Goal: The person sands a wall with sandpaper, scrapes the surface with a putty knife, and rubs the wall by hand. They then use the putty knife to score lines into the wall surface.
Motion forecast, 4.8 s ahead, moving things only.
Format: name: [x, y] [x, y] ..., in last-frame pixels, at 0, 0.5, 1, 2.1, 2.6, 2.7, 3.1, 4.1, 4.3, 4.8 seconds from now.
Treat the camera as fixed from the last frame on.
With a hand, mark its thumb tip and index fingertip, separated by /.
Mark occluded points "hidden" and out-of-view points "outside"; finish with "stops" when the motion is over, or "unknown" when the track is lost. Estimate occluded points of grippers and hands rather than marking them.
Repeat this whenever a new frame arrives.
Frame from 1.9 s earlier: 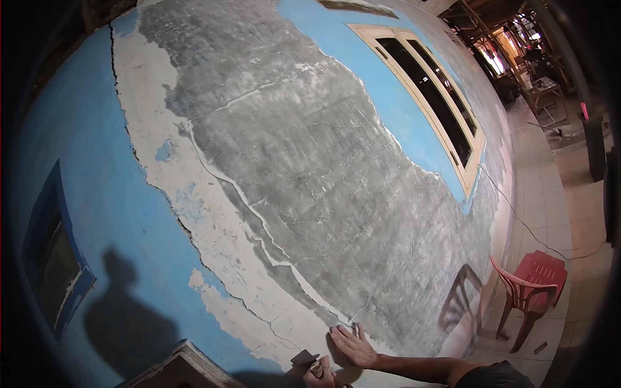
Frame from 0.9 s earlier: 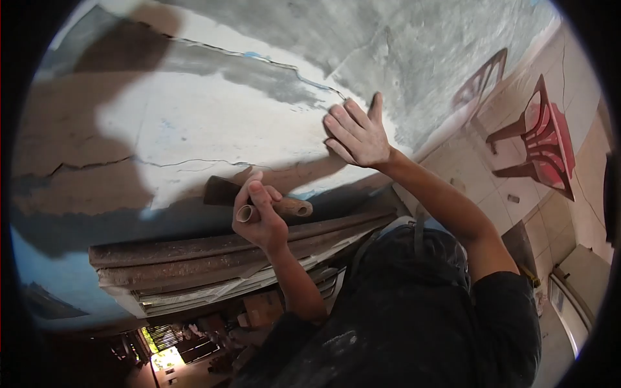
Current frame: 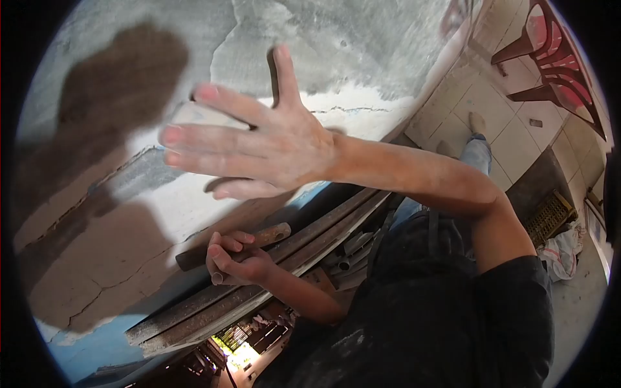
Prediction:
folded pale sandpaper sheet: [212, 124] [272, 121] [231, 134] [284, 117] [248, 123] [248, 122] [264, 121] [268, 107] [274, 122] [271, 131]
right hand: [234, 188]/[195, 155] [261, 168]/[231, 133] [245, 180]/[211, 149] [265, 154]/[243, 128] [252, 158]/[228, 134] [254, 157]/[231, 131] [245, 164]/[218, 128] [255, 127]/[230, 122] [276, 135]/[272, 122] [255, 138]/[281, 134]

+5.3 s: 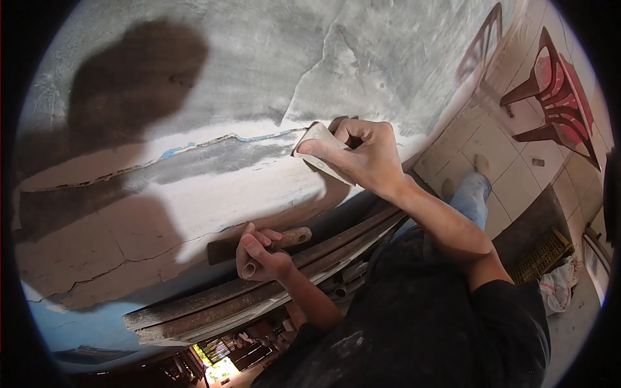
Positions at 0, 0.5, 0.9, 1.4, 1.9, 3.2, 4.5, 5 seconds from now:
putty knife with small rolled tube: [260, 243] [260, 242] [258, 243] [341, 216] [352, 206] [334, 163] [335, 164] [330, 167]
folded pale sandpaper sheet: [324, 152] [328, 148] [310, 152] [480, 190] [491, 210] [430, 147] [450, 148] [460, 158]
left hand: [241, 236]/[251, 222] [239, 237]/[251, 223] [243, 236]/[254, 223] [353, 207]/[343, 189] [335, 195]/[296, 189] [319, 149]/[346, 157] [325, 151]/[352, 158] [318, 154]/[351, 163]
right hand: [301, 149]/[337, 160] [310, 145]/[352, 159] [294, 147]/[336, 157] [478, 182]/[492, 205] [489, 200]/[505, 215] [413, 145]/[438, 152] [438, 139]/[453, 153] [447, 149]/[459, 160]

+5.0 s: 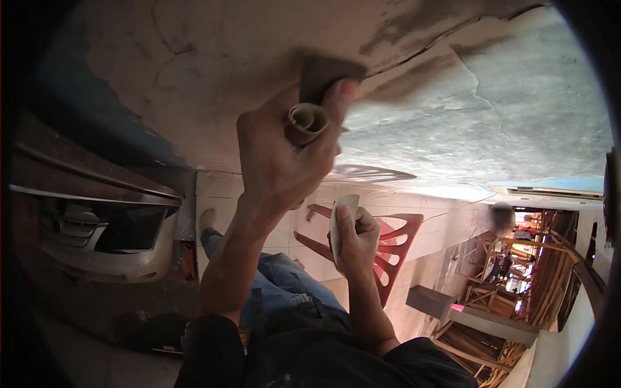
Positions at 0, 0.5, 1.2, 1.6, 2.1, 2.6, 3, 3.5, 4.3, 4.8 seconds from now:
putty knife with small rolled tube: [320, 101] [351, 85] [192, 226] [187, 275] [200, 303] [206, 296] [215, 289] [183, 282] hidden hidden
folded pale sandpaper sheet: [343, 223] [364, 216] [360, 89] [357, 74] [348, 96] [362, 85] [339, 104] [349, 69] [417, 30] [339, 78]
left hand: [360, 84]/[334, 128] [392, 72]/[356, 126] [189, 195]/[197, 212] [180, 251]/[187, 266] [191, 280]/[196, 289] [208, 277]/[207, 281] [220, 273]/[216, 274] [197, 265]/[188, 268] unknown
right hand: [341, 207]/[338, 223] [365, 201]/[357, 219] [386, 57]/[369, 119] [380, 45]/[365, 111] [378, 57]/[359, 120] [394, 53]/[363, 107] [363, 66]/[345, 121] [376, 47]/[346, 102] [442, 20]/[368, 85] [362, 47]/[312, 126]

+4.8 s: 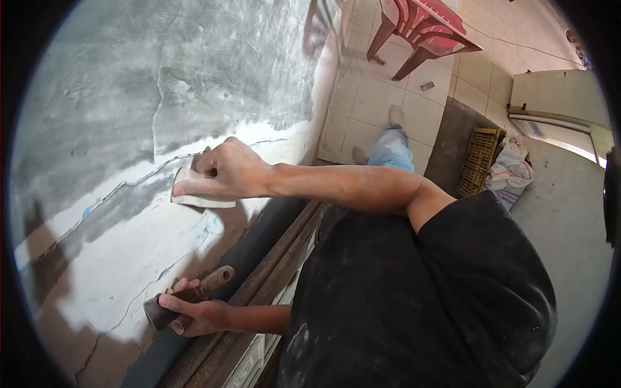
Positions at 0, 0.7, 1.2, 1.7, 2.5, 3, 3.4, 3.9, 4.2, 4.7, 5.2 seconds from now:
folded pale sandpaper sheet: [198, 189] [199, 188] [208, 169] [172, 182] [190, 173] [170, 184] [186, 175] [164, 181] [199, 165] [203, 173] [230, 145]
right hand: [181, 198]/[228, 181] [187, 196]/[228, 181] [189, 178]/[228, 172] [165, 187]/[212, 170] [168, 182]/[213, 169] [158, 188]/[208, 174] [161, 183]/[212, 170] [155, 186]/[204, 168] [179, 169]/[225, 159] [186, 174]/[228, 165] [216, 135]/[235, 150]

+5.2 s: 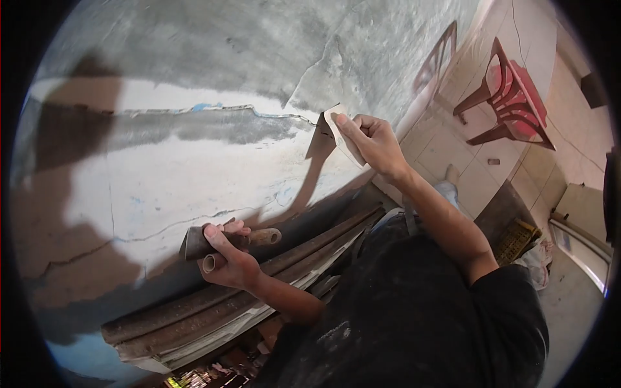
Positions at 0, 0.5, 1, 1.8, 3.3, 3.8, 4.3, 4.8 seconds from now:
putty knife with small rolled tube: [232, 241] [227, 241] [226, 241] [315, 207] [379, 194] [389, 198] stops
folded pale sandpaper sheet: [343, 134] [294, 106] [276, 101] [432, 158] [383, 151] [385, 148] [380, 145] [388, 145]
left hand: [205, 226]/[221, 226] [207, 226]/[219, 222] [208, 225]/[218, 221] [313, 190]/[315, 194] [382, 195]/[380, 190] [392, 200]/[392, 193] stops
right hand: [337, 119]/[344, 140] [283, 113]/[309, 109] [268, 107]/[299, 119] [434, 165]/[432, 162] [377, 159]/[384, 149] [379, 156]/[384, 148] [377, 152]/[383, 146] [381, 150]/[387, 146]

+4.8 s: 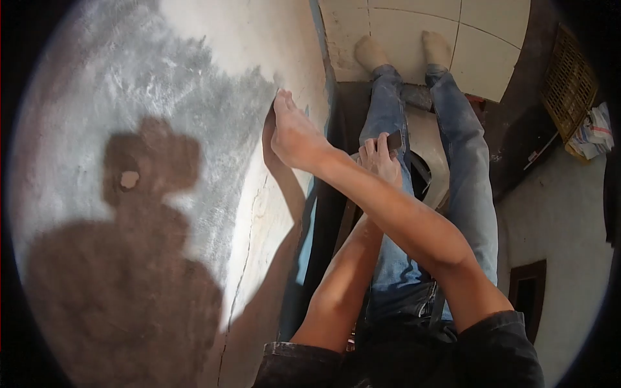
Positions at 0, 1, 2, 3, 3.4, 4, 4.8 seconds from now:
folded pale sandpaper sheet: [280, 95] [274, 68] [274, 62] hidden hidden hidden [272, 84]
right hand: [276, 134]/[282, 95] [251, 68]/[280, 61] [242, 72]/[276, 60] [248, 77]/[282, 77] [232, 80]/[276, 64] [232, 75]/[276, 44] [222, 79]/[261, 44]

